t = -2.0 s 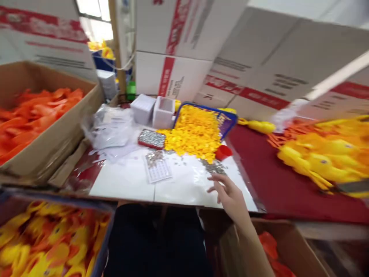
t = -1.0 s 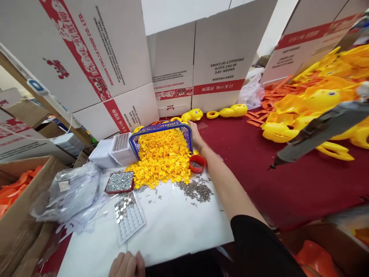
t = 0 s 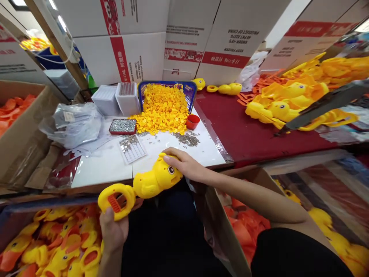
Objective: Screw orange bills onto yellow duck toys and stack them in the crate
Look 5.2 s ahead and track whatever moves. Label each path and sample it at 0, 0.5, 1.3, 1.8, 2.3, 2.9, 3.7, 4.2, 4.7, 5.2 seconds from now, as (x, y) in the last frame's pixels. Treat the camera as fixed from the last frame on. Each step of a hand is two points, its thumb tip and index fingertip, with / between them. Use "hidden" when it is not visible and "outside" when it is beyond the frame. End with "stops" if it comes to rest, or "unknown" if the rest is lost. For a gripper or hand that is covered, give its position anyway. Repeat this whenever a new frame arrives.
yellow duck toy with loop handle: (147, 183) (151, 203) (141, 222) (145, 217) (134, 225) (139, 232) (140, 236) (136, 237) (143, 229) (140, 230)
left hand: (108, 205)/(121, 193) (105, 233)/(129, 214) (133, 209)/(144, 192) (139, 205)/(141, 191) (128, 207)/(141, 195) (136, 208)/(146, 200) (138, 216)/(143, 199) (132, 215)/(139, 199) (145, 213)/(135, 200) (141, 212)/(131, 199)
right hand: (161, 156)/(160, 158) (153, 174)/(154, 176) (135, 141)/(133, 142) (136, 143)/(132, 144) (133, 147)/(128, 150) (149, 194)/(141, 195) (147, 198)/(146, 200) (142, 198)/(140, 201) (146, 196)/(145, 197) (142, 196)/(141, 198)

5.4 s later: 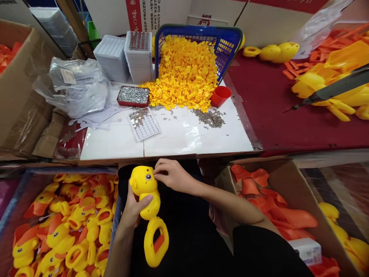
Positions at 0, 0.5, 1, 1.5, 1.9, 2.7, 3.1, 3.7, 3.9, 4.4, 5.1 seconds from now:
yellow duck toy with loop handle: (150, 207) (143, 210) (144, 212) (140, 215) (149, 212) (148, 217) (148, 215) (152, 218) (153, 217) (174, 201) (175, 156)
silver button battery: hidden hidden hidden (140, 174) (153, 173) (152, 181) (151, 179) hidden hidden hidden hidden
left hand: (151, 194)/(140, 176) (139, 193)/(143, 178) (137, 198)/(143, 178) (133, 203)/(143, 181) (145, 189)/(154, 177) (144, 199)/(150, 182) (144, 198)/(144, 178) (151, 205)/(150, 181) (155, 203)/(148, 177) (164, 187)/(161, 181) (154, 130)/(156, 144)
right hand: (154, 175)/(152, 177) (146, 178)/(144, 179) (151, 114)/(148, 117) (140, 173)/(140, 176) (155, 172)/(151, 177) (154, 182)/(152, 186) (153, 181)/(152, 184) (160, 183)/(158, 191) (163, 184)/(160, 180) (173, 172)/(163, 157) (173, 106)/(166, 107)

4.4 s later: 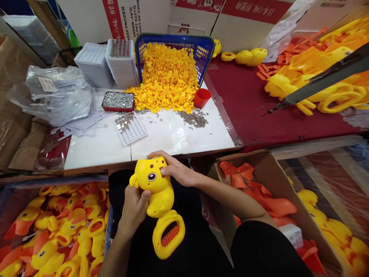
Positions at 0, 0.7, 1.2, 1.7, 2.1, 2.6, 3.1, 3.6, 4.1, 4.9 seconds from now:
yellow duck toy with loop handle: (161, 201) (162, 157) (164, 154) (170, 164) (176, 166) (176, 165) (175, 169) (175, 166) (177, 164) (174, 164)
small yellow battery cover: hidden hidden hidden (179, 131) (182, 133) (173, 142) (169, 145) (171, 147) (171, 144) (170, 143)
left hand: (150, 188)/(148, 183) (139, 133)/(143, 147) (166, 135)/(158, 120) (170, 149)/(165, 133) (177, 150)/(175, 134) (174, 149)/(169, 128) (170, 151)/(168, 132) (173, 149)/(172, 136) (174, 144)/(175, 137) (174, 143)/(177, 142)
right hand: (158, 172)/(149, 159) (158, 109)/(151, 110) (151, 111)/(150, 111) (181, 134)/(178, 136) (183, 137)/(179, 134) (176, 145)/(170, 144) (173, 156)/(164, 149) (192, 127)/(189, 129) (182, 138)/(180, 141) (341, 96)/(315, 91)

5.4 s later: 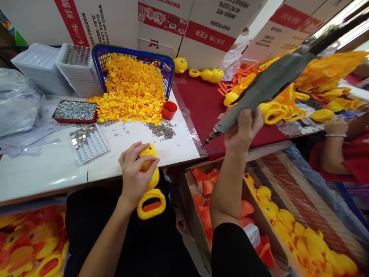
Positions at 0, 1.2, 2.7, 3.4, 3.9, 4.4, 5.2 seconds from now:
yellow duck toy with loop handle: (152, 178) (159, 174) (159, 174) (159, 174) (154, 175) (153, 169) (155, 219)
gray electric screwdriver: (265, 88) hidden (219, 124) (226, 117) (228, 101) (280, 104) (280, 104)
small yellow battery cover: (150, 156) (157, 155) (156, 154) (157, 151) (155, 154) (165, 165) hidden
left hand: (156, 157)/(155, 160) (165, 157)/(157, 144) (164, 154)/(158, 148) (165, 156)/(159, 149) (162, 159)/(160, 153) (163, 170)/(153, 146) (163, 210)/(152, 180)
right hand: (240, 108)/(231, 113) (196, 114)/(198, 120) (201, 112)/(191, 120) (170, 131)/(167, 125) (185, 113)/(185, 113) (249, 135)/(256, 130) unknown

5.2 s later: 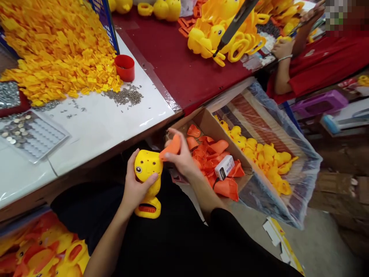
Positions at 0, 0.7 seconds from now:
yellow duck toy with loop handle: (149, 181) (127, 190)
left hand: (153, 171)/(136, 151) (137, 179)/(116, 157)

